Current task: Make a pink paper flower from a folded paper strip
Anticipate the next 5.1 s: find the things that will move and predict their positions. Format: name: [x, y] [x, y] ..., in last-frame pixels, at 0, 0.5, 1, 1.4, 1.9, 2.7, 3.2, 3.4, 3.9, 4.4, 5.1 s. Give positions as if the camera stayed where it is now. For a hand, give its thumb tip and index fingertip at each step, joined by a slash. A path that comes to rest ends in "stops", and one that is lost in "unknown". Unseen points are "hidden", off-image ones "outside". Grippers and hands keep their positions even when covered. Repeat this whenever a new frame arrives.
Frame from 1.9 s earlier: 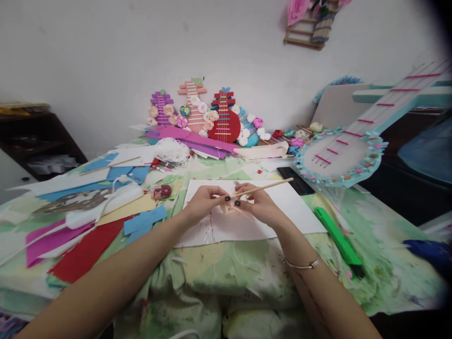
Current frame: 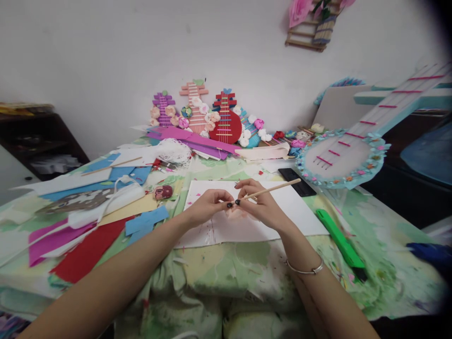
wooden chopstick: [268, 190] [268, 189] [268, 188] [269, 193] [268, 187] [257, 186] [252, 184] [252, 191] [248, 199] stops
pale pink folded paper strip: [234, 209] [235, 210] [236, 210] [235, 211] [235, 203] [233, 196] stops
left hand: [237, 204]/[234, 206] [237, 206]/[233, 205] [235, 206]/[235, 206] [236, 206]/[234, 207] [233, 199]/[230, 201] [231, 198]/[227, 199] [229, 195]/[225, 195] [229, 198]/[226, 197] [229, 201]/[229, 201] stops
right hand: [238, 202]/[240, 205] [238, 199]/[238, 204] [240, 201]/[240, 206] [239, 203]/[241, 207] [243, 196]/[242, 197] [242, 190]/[242, 187] [261, 180]/[270, 172] [259, 183]/[262, 176] [238, 199]/[232, 200] stops

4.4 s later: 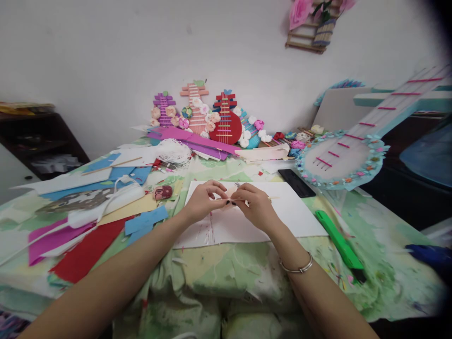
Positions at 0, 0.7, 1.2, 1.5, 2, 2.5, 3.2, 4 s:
wooden chopstick: [247, 199] [247, 199] [251, 197] [255, 195] [275, 186] [251, 193] [248, 198] [246, 197]
pale pink folded paper strip: [230, 195] [230, 194] [231, 196] [232, 195] [230, 194] [238, 213] stops
left hand: [228, 201]/[228, 201] [228, 201]/[228, 200] [227, 201]/[226, 201] [228, 201]/[226, 200] [227, 197]/[223, 198] [234, 217]/[233, 216] [235, 216]/[231, 215] [236, 211]/[232, 212]
right hand: [238, 199]/[231, 201] [237, 199]/[231, 202] [243, 198]/[237, 202] [248, 196]/[241, 199] [269, 188]/[263, 186] [245, 204]/[241, 201] [238, 204]/[240, 205] [237, 200]/[240, 200]

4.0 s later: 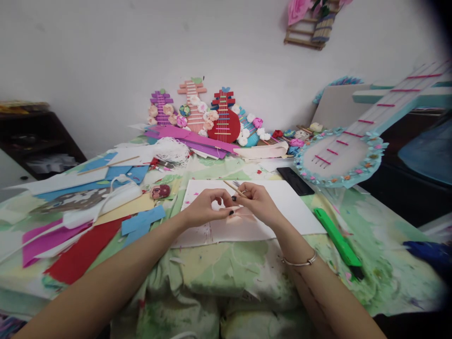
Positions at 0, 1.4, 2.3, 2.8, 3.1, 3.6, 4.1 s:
pale pink folded paper strip: [236, 211] [231, 202] [230, 203] [228, 208] [224, 204] stops
left hand: [234, 210]/[230, 210] [232, 205]/[227, 198] [230, 205]/[229, 195] [234, 206]/[233, 201] [230, 201]/[229, 196] [232, 199]/[230, 193] [227, 196]/[227, 194]

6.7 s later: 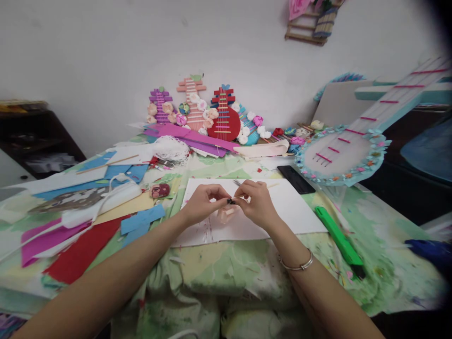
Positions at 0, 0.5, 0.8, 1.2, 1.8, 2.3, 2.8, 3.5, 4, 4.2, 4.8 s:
wooden chopstick: [247, 193] [246, 193] [245, 193] [246, 193] [244, 196] [244, 195] [241, 196] [242, 194] [240, 195] [238, 190] [232, 175]
pale pink folded paper strip: [227, 209] [226, 207] [225, 211] [224, 215] [228, 216] [228, 216] [226, 218] [226, 219] [226, 219] [225, 222] [230, 202]
left hand: [233, 201]/[230, 202] [227, 200]/[231, 200] [227, 201]/[231, 202] [228, 206]/[230, 205] [228, 206]/[231, 209] [230, 206]/[230, 208] [224, 212]/[230, 210] [231, 210]/[234, 207] [233, 210]/[229, 210] [233, 210]/[231, 213] [229, 199]/[228, 197]
right hand: [235, 198]/[237, 201] [236, 197]/[236, 198] [238, 197]/[236, 199] [236, 198]/[235, 202] [237, 198]/[236, 202] [235, 198]/[241, 203] [235, 200]/[238, 204] [237, 199]/[240, 203] [235, 200]/[241, 206] [235, 201]/[241, 207] [240, 189]/[243, 178]

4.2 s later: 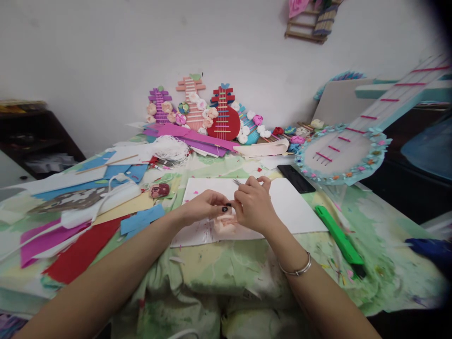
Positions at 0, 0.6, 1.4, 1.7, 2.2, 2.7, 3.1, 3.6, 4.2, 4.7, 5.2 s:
wooden chopstick: [238, 190] [232, 175] [220, 169] [226, 170] [249, 184] [247, 186] [246, 187] [243, 180] [225, 167] [216, 164] [215, 162]
pale pink folded paper strip: [225, 221] [230, 202] [228, 193] [229, 193] [229, 192] [228, 189] [227, 191] [228, 192] [226, 193] stops
left hand: [233, 209]/[231, 213] [229, 199]/[228, 197] [225, 197]/[221, 193] [227, 201]/[222, 196] [228, 201]/[225, 200] [220, 196]/[225, 197] [222, 198]/[222, 199] [225, 200]/[222, 198] [223, 194]/[221, 192] [221, 191]/[218, 186] [222, 190]/[219, 186]
right hand: [235, 200]/[241, 206] [240, 188]/[243, 178] [237, 186]/[241, 176] [238, 186]/[241, 174] [237, 186]/[239, 191] [237, 185]/[240, 190] [234, 187]/[238, 191] [234, 192]/[237, 185] [239, 189]/[234, 187] [241, 190]/[230, 188] [238, 196]/[227, 189]

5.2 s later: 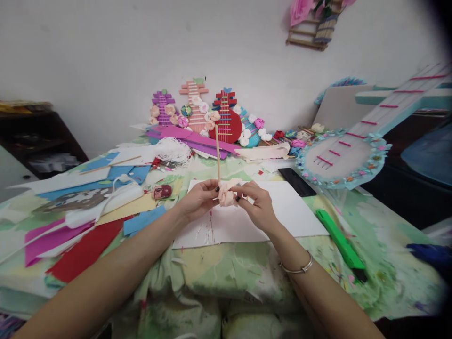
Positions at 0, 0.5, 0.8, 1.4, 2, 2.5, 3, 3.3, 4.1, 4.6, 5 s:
wooden chopstick: [218, 165] [222, 165] [227, 169] [230, 171] [244, 183] [246, 184] [246, 184] [246, 184] [247, 184] [246, 186] [254, 184]
pale pink folded paper strip: [227, 196] [227, 197] [229, 196] [230, 196] [230, 205] [230, 207] [229, 203] [228, 204] [229, 201] [229, 207] [227, 212]
left hand: [224, 193]/[221, 189] [225, 193]/[222, 190] [226, 195]/[224, 192] [228, 195]/[226, 194] [233, 206]/[228, 202] [235, 210]/[227, 204] [235, 207]/[225, 200] [235, 207]/[226, 200] [237, 204]/[232, 200] [237, 202]/[235, 205] [233, 204]/[230, 207]
right hand: [240, 198]/[229, 191] [237, 195]/[230, 196] [233, 198]/[230, 196] [234, 200]/[233, 199] [237, 190]/[239, 192] [238, 191]/[237, 195] [237, 191]/[235, 193] [238, 190]/[236, 192] [240, 188]/[240, 192] [238, 190]/[239, 195] [257, 177]/[257, 186]

